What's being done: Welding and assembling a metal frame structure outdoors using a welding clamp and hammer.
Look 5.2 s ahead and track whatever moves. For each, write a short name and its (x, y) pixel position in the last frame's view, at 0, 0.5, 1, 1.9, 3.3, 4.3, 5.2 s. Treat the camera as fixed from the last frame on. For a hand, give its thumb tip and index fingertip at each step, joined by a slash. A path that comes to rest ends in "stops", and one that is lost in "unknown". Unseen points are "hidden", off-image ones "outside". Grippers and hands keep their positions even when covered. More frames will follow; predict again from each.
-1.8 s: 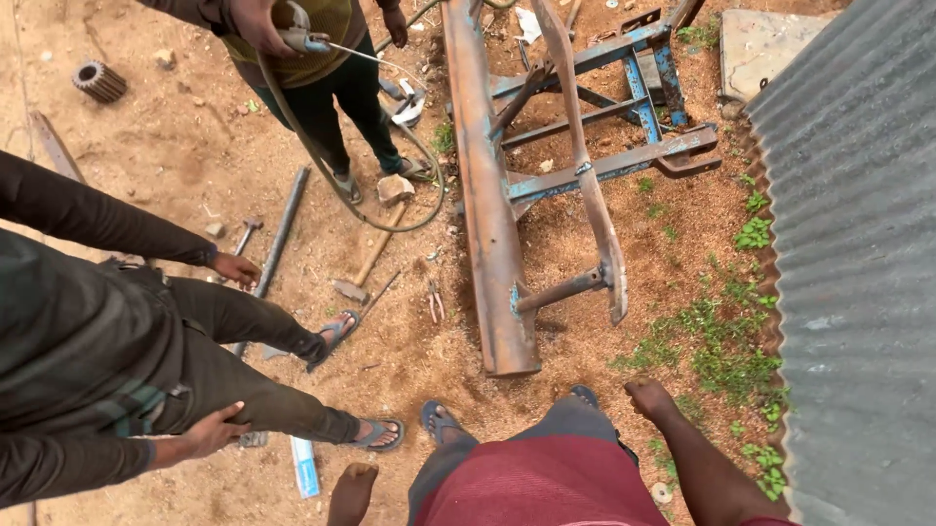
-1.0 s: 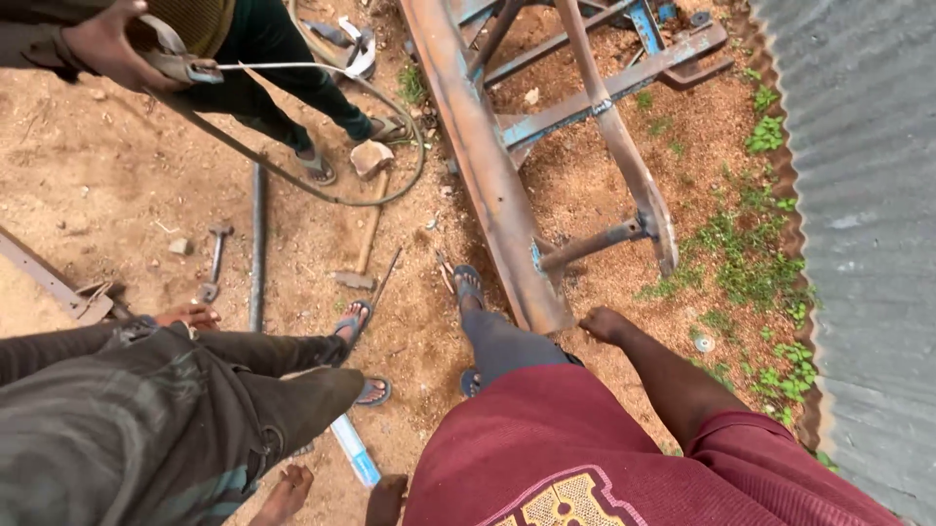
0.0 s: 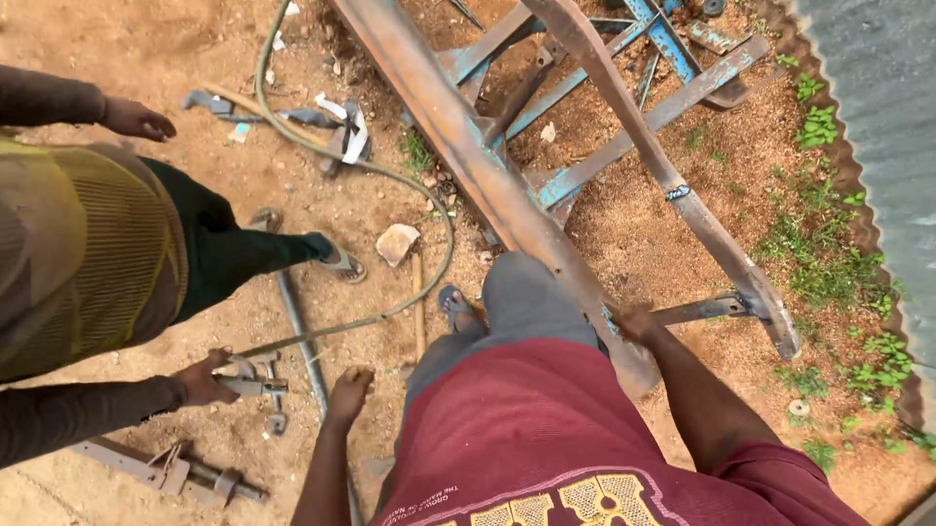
left hand: (375, 373)/(376, 380) (336, 177)/(341, 185) (323, 25)/(317, 38) outside outside outside outside
right hand: (609, 315)/(619, 327) (592, 179)/(576, 192) (615, 92)/(601, 106) outside outside outside outside

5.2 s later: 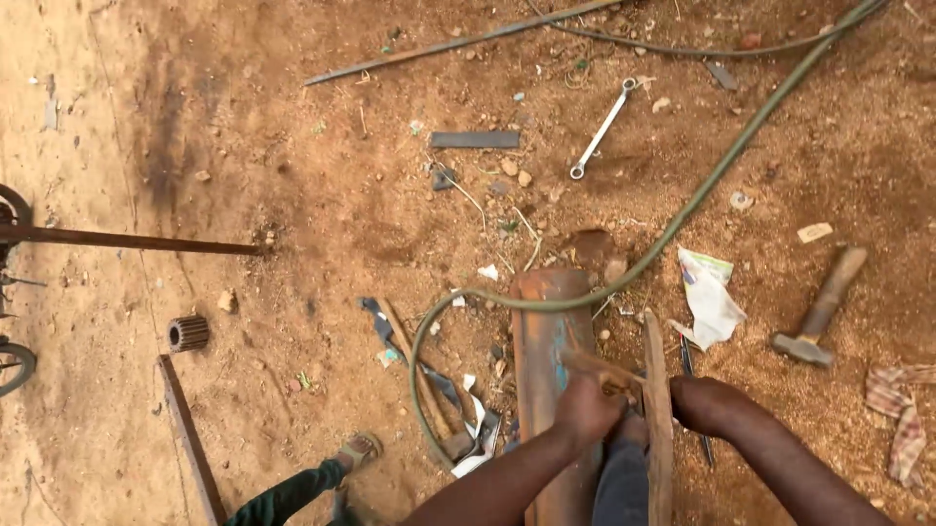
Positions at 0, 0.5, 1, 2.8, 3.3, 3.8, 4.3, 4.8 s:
short wooden-handled hammer: (822, 307) (822, 307) (822, 307) (798, 362) (751, 367) (765, 447) (773, 435) (836, 443)
right hand: (670, 407)/(676, 412) (666, 411)/(660, 390) (674, 390)/(669, 407) (786, 385)/(804, 353) (730, 393)/(729, 393) (728, 521)/(724, 509) (737, 499)/(735, 483) (775, 496)/(773, 493)

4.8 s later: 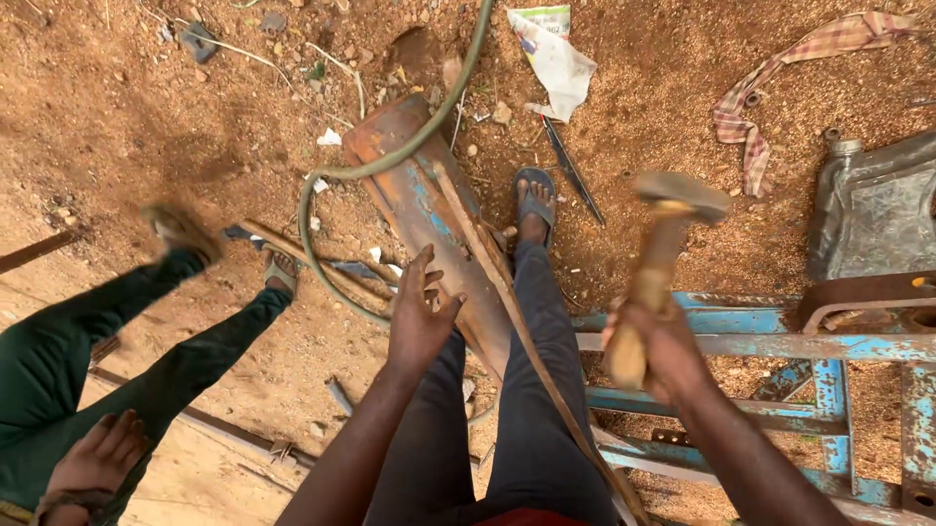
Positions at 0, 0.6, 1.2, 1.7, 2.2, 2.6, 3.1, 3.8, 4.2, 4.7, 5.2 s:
long curved rusty metal bar: (578, 438) (578, 438) (578, 438) (578, 438) (578, 438) outside outside outside outside outside outside
short wooden-handled hammer: (655, 266) (853, 253) (824, 280) (681, 315) (658, 334) (677, 367) (457, 411) (490, 293) (581, 304) (642, 189) (642, 189)
short rusty metal pin: (504, 235) (504, 235) (504, 235) (446, 252) (381, 263) (622, 177) stops
left hand: (466, 301)/(434, 247) (559, 392)/(550, 340) (459, 300)/(433, 258) (436, 273)/(424, 277) (398, 288)/(395, 290) (546, 402)/(543, 377) (359, 406)/(372, 395) (571, 409)/(571, 380) (547, 324)/(545, 332) (495, 254)/(500, 286) (481, 273)/(478, 292)
right hand: (630, 301)/(631, 293) (744, 276)/(742, 276) (785, 321)/(781, 320) (680, 362)/(676, 349) (647, 358)/(651, 351) (665, 419)/(660, 405) (426, 475)/(434, 452) (486, 354)/(481, 345) (591, 363)/(587, 349) (603, 462)/(609, 460) (586, 476)/(585, 473)

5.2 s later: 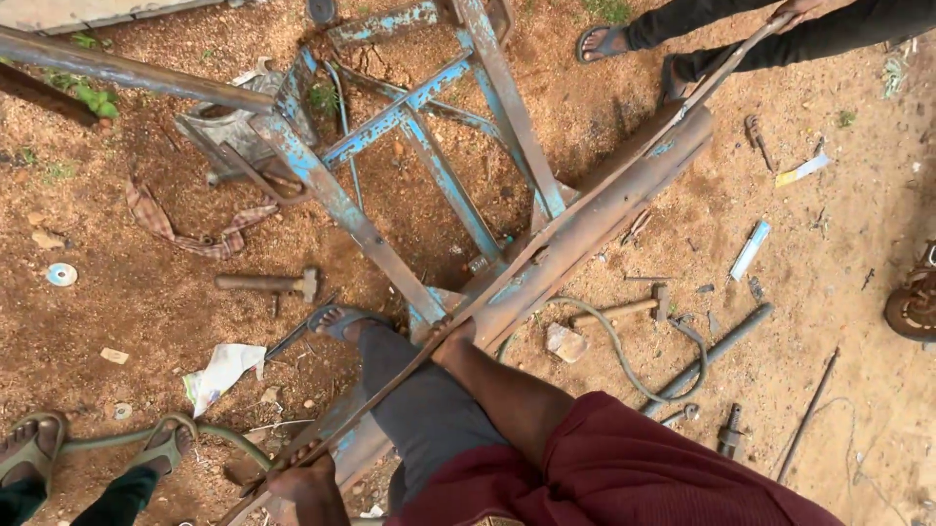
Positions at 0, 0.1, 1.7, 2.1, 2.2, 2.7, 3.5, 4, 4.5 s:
long curved rusty metal bar: (529, 251) (525, 267) (675, 308) (696, 322) (723, 334) (750, 357) (735, 395) (709, 453) (649, 452)
right hand: (467, 314)/(450, 327) (469, 317)/(450, 330) (638, 427)/(614, 442) (803, 317)/(753, 309) (809, 314)/(764, 297) (825, 368)/(789, 352) (792, 405)/(771, 390) (752, 472)/(735, 464) (666, 478)/(658, 466)

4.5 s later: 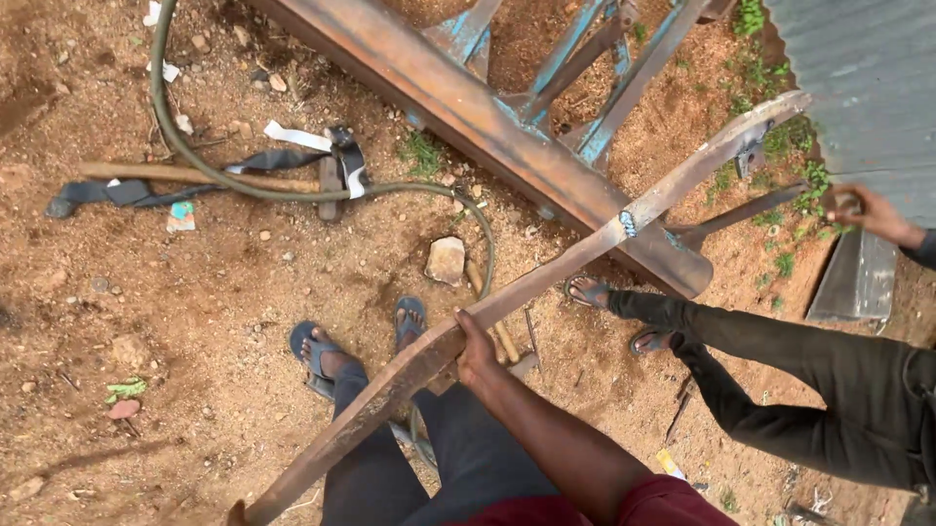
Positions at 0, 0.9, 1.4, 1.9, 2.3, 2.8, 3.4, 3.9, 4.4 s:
long curved rusty metal bar: (429, 355) (377, 327) (362, 332) (374, 305) (374, 329) stops
welding electrode holder with cable: (501, 420) (501, 420) (501, 420) (501, 420) (501, 420) (501, 420) (501, 420) (501, 420) (508, 440)
left hand: (255, 486)/(215, 488) (350, 338)/(339, 326) (350, 340)/(336, 328) (362, 370)/(345, 362) (367, 292)/(352, 281) (241, 287)/(232, 275) (333, 61)/(327, 64) (479, 311)/(478, 306) (399, 286)/(387, 284)
right hand: (459, 309)/(455, 314) (393, 281)/(396, 286) (390, 290)/(394, 292) (499, 362)/(498, 368) (527, 354)/(518, 360) (498, 371)/(490, 377) (459, 452)/(447, 453) (522, 422)/(510, 419) (492, 434)/(510, 450)

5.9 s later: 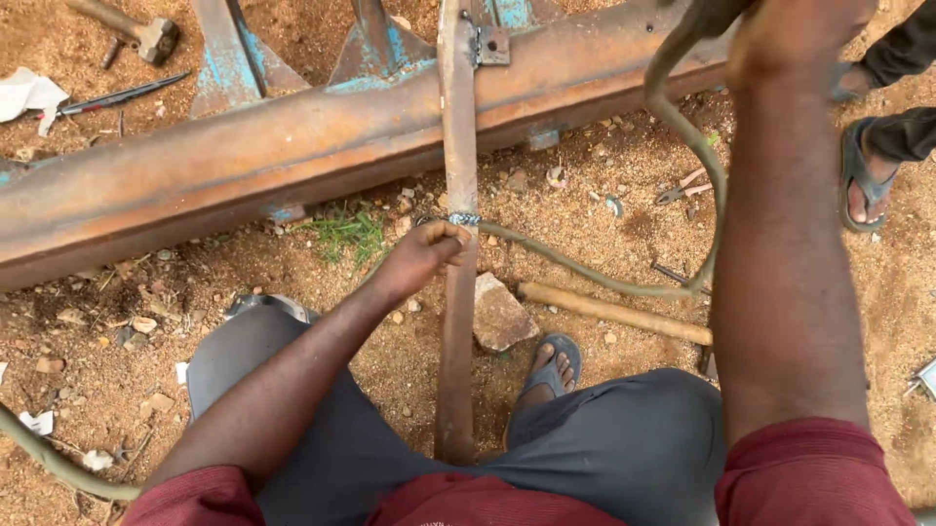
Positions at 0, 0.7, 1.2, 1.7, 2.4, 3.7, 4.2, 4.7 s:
long curved rusty metal bar: (456, 409) (463, 379) (464, 395) (474, 446) (475, 459) (478, 431) (512, 445) (514, 431)
welding electrode holder with cable: (724, 15) (693, 79) (685, 105) (866, 209) (825, 234) (643, 131) (684, 169) (655, 139)
left hand: (461, 239)/(468, 243) (469, 288)/(469, 267) (462, 345)/(483, 332) (474, 388)/(482, 378) (460, 394)/(477, 389) (470, 339)/(462, 333) (526, 339)/(525, 348) (525, 349)/(524, 357)
right hand: outside (622, 122)/(697, 64) (632, 135)/(697, 84) (800, 221)/(885, 178) (764, 247)/(842, 205) (590, 164)/(653, 101) (631, 222)/(691, 159) (621, 175)/(659, 120)

